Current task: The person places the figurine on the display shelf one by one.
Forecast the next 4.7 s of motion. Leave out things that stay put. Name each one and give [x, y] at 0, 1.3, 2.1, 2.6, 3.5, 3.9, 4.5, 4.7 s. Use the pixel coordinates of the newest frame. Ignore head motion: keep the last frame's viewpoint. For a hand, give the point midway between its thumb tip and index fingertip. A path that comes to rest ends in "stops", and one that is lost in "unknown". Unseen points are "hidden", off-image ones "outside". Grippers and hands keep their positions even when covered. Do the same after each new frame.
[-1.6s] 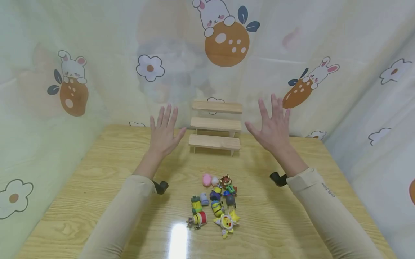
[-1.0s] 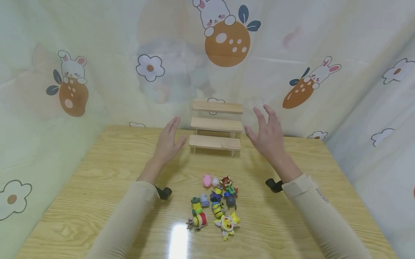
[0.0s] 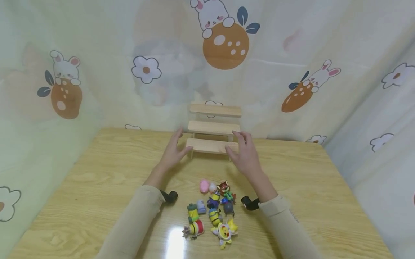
right hand: [235, 139] [210, 182] [206, 183] [207, 182] [201, 185] stops

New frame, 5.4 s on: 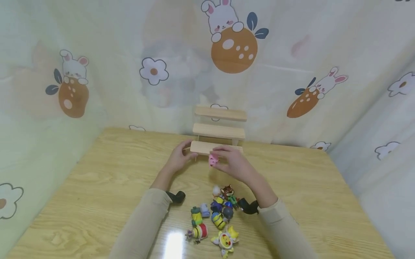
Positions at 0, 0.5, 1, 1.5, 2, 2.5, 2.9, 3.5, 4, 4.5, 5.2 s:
pink pig figurine: [213, 160] [211, 125] [209, 112] [205, 109] [201, 109] stops
right hand: [218, 158] [215, 126] [213, 112] [210, 109] [207, 108] [206, 110] [206, 110] [206, 110] [213, 110] [216, 152] [220, 189]

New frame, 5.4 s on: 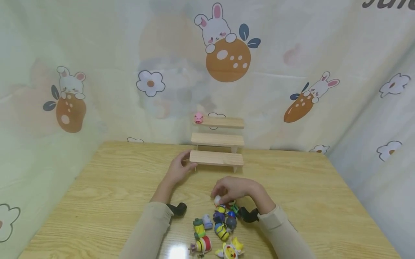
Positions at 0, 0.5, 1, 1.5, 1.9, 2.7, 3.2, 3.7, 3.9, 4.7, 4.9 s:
small white figurine: [217, 199] [213, 196] [213, 194] [212, 194] [214, 189] [215, 185] [215, 186] [214, 185] [215, 183] [217, 142] [215, 131]
right hand: [222, 199] [218, 191] [219, 194] [219, 192] [219, 187] [220, 181] [220, 183] [220, 181] [220, 179] [223, 139] [221, 128]

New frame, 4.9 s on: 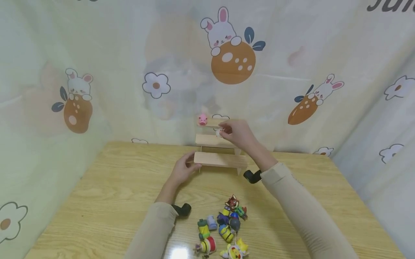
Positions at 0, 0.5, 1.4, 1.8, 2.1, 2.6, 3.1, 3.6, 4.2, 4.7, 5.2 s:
small white figurine: [219, 132] [216, 119] stops
right hand: [225, 130] [223, 117] [218, 117] [218, 117] [219, 117] [218, 116] [219, 116] [225, 117] [234, 142] [236, 168] [230, 191]

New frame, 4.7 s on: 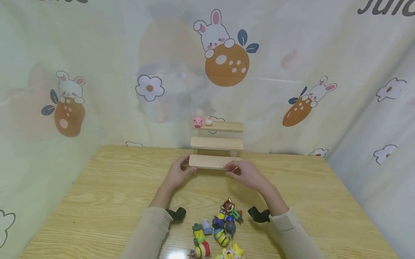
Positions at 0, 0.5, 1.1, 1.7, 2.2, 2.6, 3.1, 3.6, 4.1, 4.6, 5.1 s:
minion figurine in dark blue cape: [219, 220] [219, 220] [219, 219] [218, 216] [214, 208] [213, 209] [212, 203] [216, 191] [217, 188] [217, 188] [219, 183]
right hand: [231, 170] [225, 194] [228, 212] [226, 209] [222, 196] [220, 200] [219, 197] [222, 187] [224, 185] [224, 184] [226, 180]

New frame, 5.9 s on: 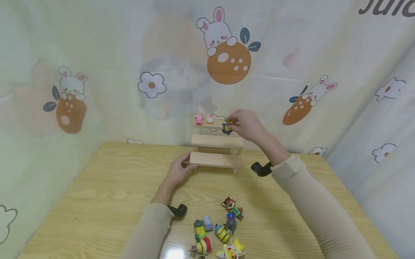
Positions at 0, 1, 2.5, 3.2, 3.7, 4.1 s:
minion figurine in dark blue cape: [227, 128] [220, 118] stops
right hand: [233, 126] [227, 114] [228, 117] [233, 116] [231, 150] [230, 169]

